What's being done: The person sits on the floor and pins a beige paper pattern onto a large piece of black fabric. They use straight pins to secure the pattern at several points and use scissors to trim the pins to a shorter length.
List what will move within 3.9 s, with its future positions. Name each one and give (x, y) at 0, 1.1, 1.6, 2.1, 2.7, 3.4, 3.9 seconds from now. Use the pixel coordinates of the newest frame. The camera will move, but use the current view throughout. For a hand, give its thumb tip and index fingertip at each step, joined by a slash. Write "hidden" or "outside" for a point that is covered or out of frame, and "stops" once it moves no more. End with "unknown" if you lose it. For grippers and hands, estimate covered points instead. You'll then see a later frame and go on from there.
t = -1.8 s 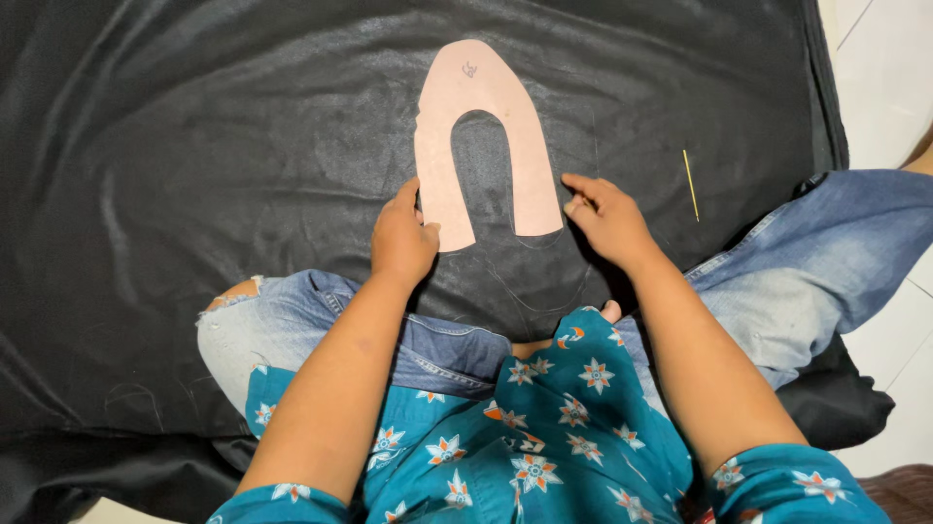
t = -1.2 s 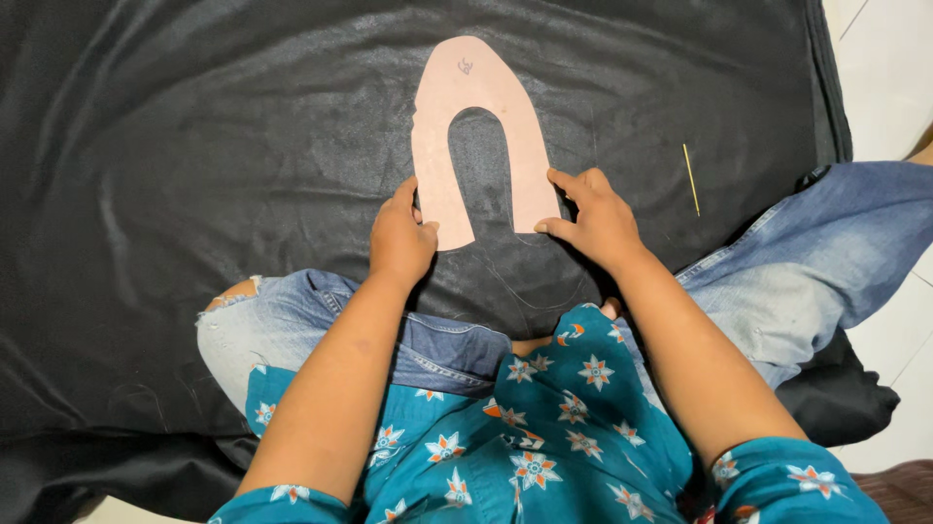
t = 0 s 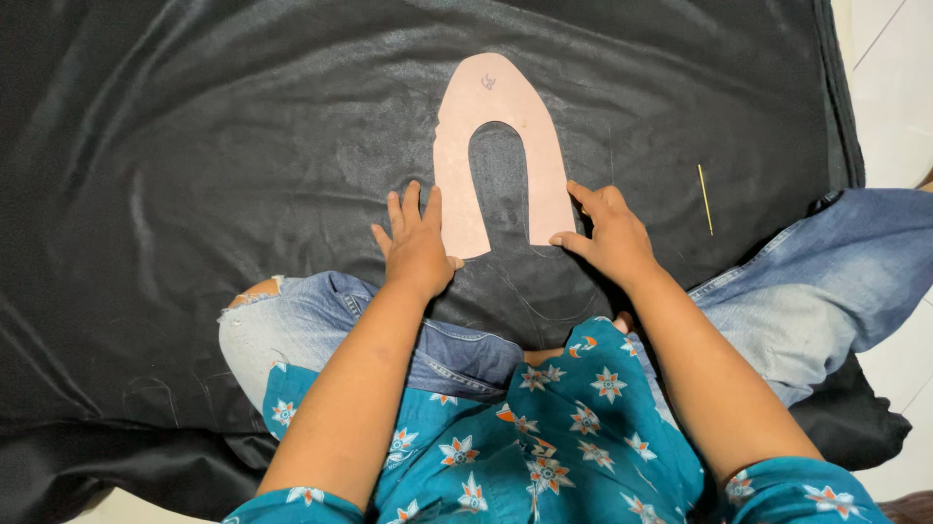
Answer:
left hand: (457, 267)/(433, 188) (458, 264)/(433, 185) (457, 263)/(433, 185) (454, 253)/(434, 189) (457, 253)/(436, 191) (447, 246)/(436, 194) (449, 248)/(437, 196)
right hand: (556, 241)/(569, 184) (554, 247)/(570, 184) (554, 249)/(568, 185) (562, 245)/(567, 186) (607, 208)/(605, 187) (562, 237)/(571, 191) (563, 238)/(569, 192)

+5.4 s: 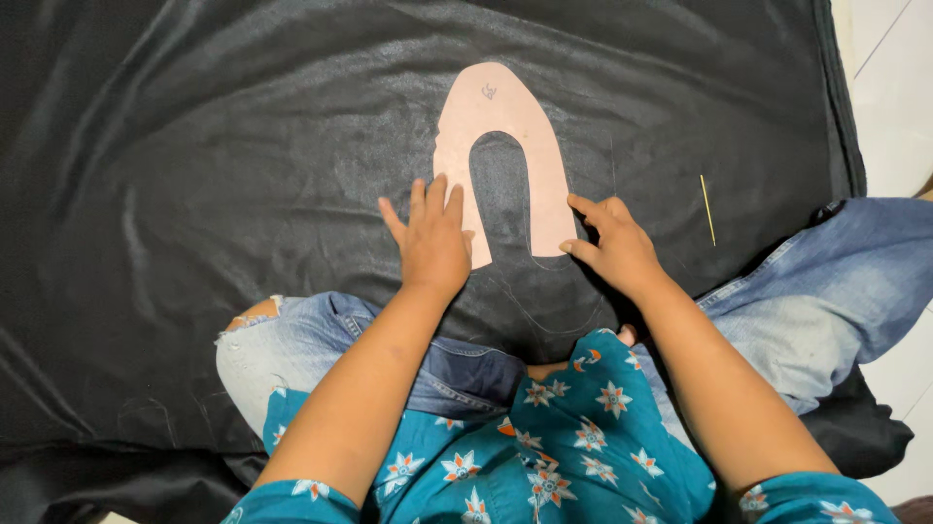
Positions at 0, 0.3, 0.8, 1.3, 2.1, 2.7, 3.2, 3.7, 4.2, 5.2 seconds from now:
beige U-shaped paper pattern: (494, 116) (497, 120) (512, 136) (519, 135) (498, 125) (500, 125) (502, 126) (502, 112) stops
thin gold pin: hidden hidden hidden hidden hidden hidden hidden (611, 211) (458, 227) (430, 242)
left hand: (468, 237)/(457, 186) (470, 222)/(457, 160) (475, 220)/(466, 150) (489, 231)/(465, 168) (469, 248)/(462, 193) (469, 251)/(463, 194) (476, 255)/(479, 213) (483, 255)/(469, 221) (491, 257)/(481, 225) (493, 253)/(484, 217)
right hand: (566, 247)/(571, 200) (566, 241)/(559, 165) (569, 230)/(552, 137) (587, 248)/(591, 154) (588, 246)/(580, 193) (587, 246)/(580, 194) (570, 259)/(580, 191) (595, 187)/(578, 183) (477, 210)/(473, 210) (445, 213)/(441, 224)

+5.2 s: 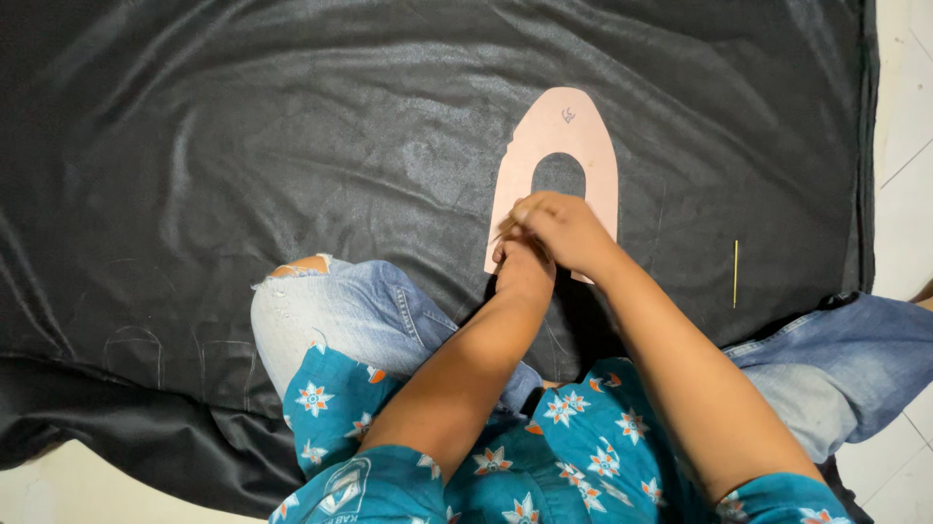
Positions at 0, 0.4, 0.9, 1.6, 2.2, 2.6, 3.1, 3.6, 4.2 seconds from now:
thin gold pin: (500, 234) hidden hidden hidden (505, 152) (509, 145) (515, 136) (523, 123) (527, 107)
left hand: (535, 261)/(533, 225) (540, 261)/(554, 216) (543, 256)/(549, 214) (534, 269)/(535, 245) (533, 259)/(524, 234) (538, 268)/(535, 244) (533, 223)/(529, 192) (531, 219)/(526, 175) (530, 216)/(528, 168)
right hand: (523, 210)/(514, 220) (502, 232)/(497, 238) (508, 231)/(501, 235) (505, 218)/(502, 217) (514, 159)/(508, 160) (513, 188)/(508, 193) (525, 134)/(526, 136) (533, 119)/(536, 121) (535, 100)/(538, 102)

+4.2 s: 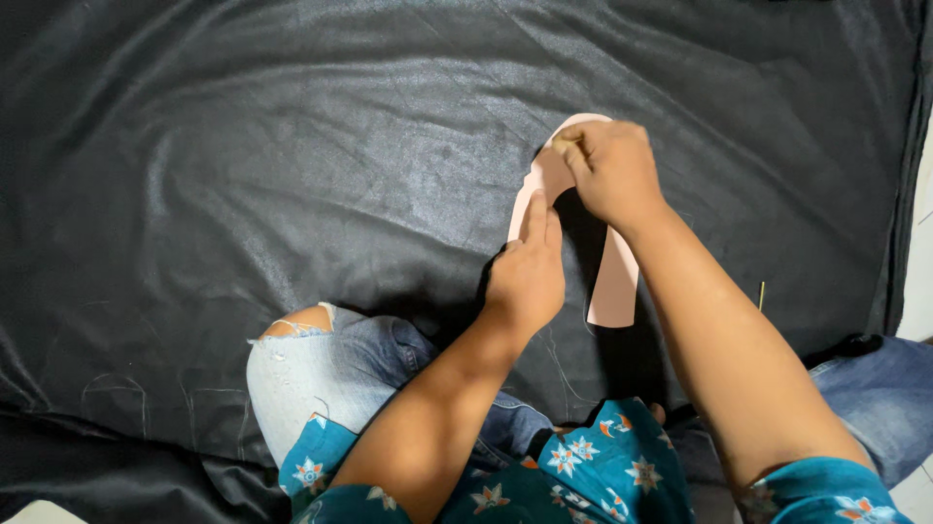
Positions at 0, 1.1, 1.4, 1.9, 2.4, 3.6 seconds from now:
thin gold pin: (548, 147) (703, 321) (696, 342) (702, 323) (708, 304) (669, 372)
left hand: (545, 261)/(543, 209) outside outside unknown
right hand: (558, 142)/(561, 142) (713, 300)/(692, 301) (706, 295)/(684, 279) (677, 283)/(678, 259) (680, 296)/(694, 271) (647, 364)/(628, 355)

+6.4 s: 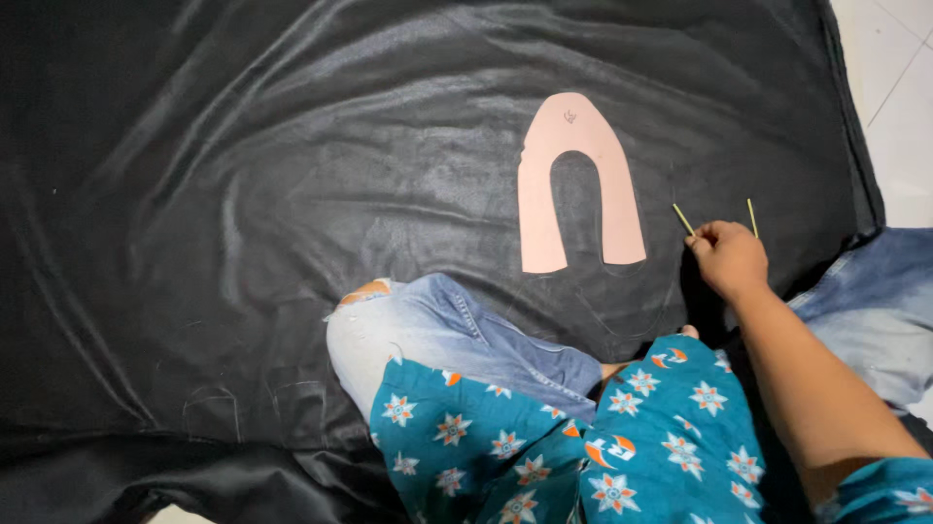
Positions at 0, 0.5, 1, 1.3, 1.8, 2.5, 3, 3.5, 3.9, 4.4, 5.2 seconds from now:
thin gold pin: (685, 223) (708, 208) (707, 218) stops
thin gold pin: hidden hidden hidden hidden (605, 273) (581, 248) (585, 273) (582, 280) (582, 275) (609, 261) (655, 236)
slim dark brown pin case: hidden (436, 228) (632, 239) (609, 255) (639, 244) (775, 205) stops
right hand: (685, 232)/(696, 229) (706, 215)/(720, 208) (667, 235)/(657, 222) (649, 258)/(645, 241) (681, 225)/(678, 214) (671, 243)/(670, 233) (586, 296)/(587, 305) (578, 299)/(579, 307) (576, 296)/(580, 304) (593, 254)/(582, 245) (653, 243)/(645, 231)

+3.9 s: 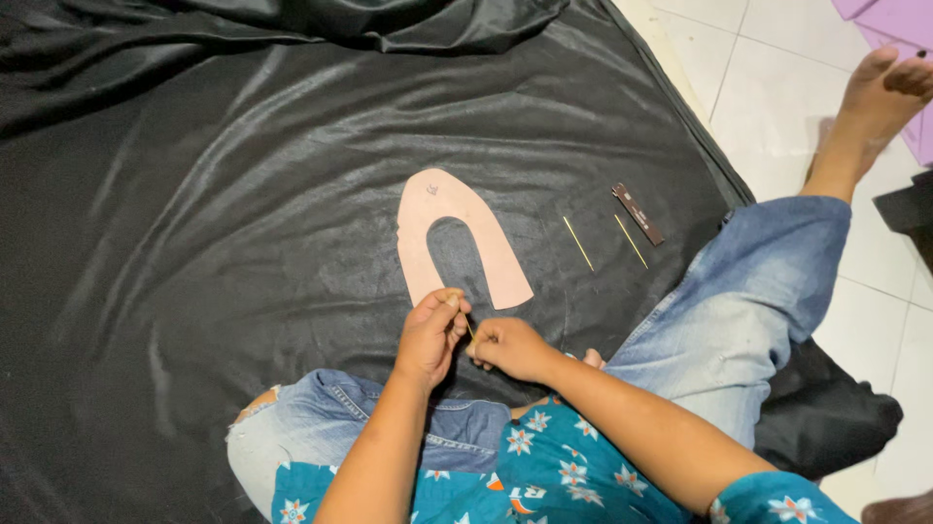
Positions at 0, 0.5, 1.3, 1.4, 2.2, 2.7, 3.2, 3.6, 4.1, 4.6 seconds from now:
thin gold pin: (469, 329) (488, 310) (519, 278) (512, 284) (483, 354) (486, 354) (481, 341) (473, 334) (463, 325) (453, 316)
red-handled scissors: hidden (824, 513) (824, 513) (824, 513) (824, 513) (824, 513) (824, 513) (824, 513) outside (595, 291)
left hand: (453, 299)/(458, 295) (433, 308)/(429, 299) (427, 310)/(426, 309) (431, 305)/(434, 301) (464, 306)/(471, 302) (470, 307)/(479, 303) (470, 300)/(476, 295) (456, 267)/(461, 261) (461, 273)/(465, 272) (453, 284)/(462, 273)
right hand: (471, 350)/(479, 355) (451, 314)/(445, 307) (518, 285)/(510, 275) (511, 291)/(502, 281) (473, 342)/(475, 335) (476, 341)/(484, 334) (516, 334)/(524, 321) (811, 446)/(842, 483) (885, 49)/(879, 44) (624, 277)/(626, 270)

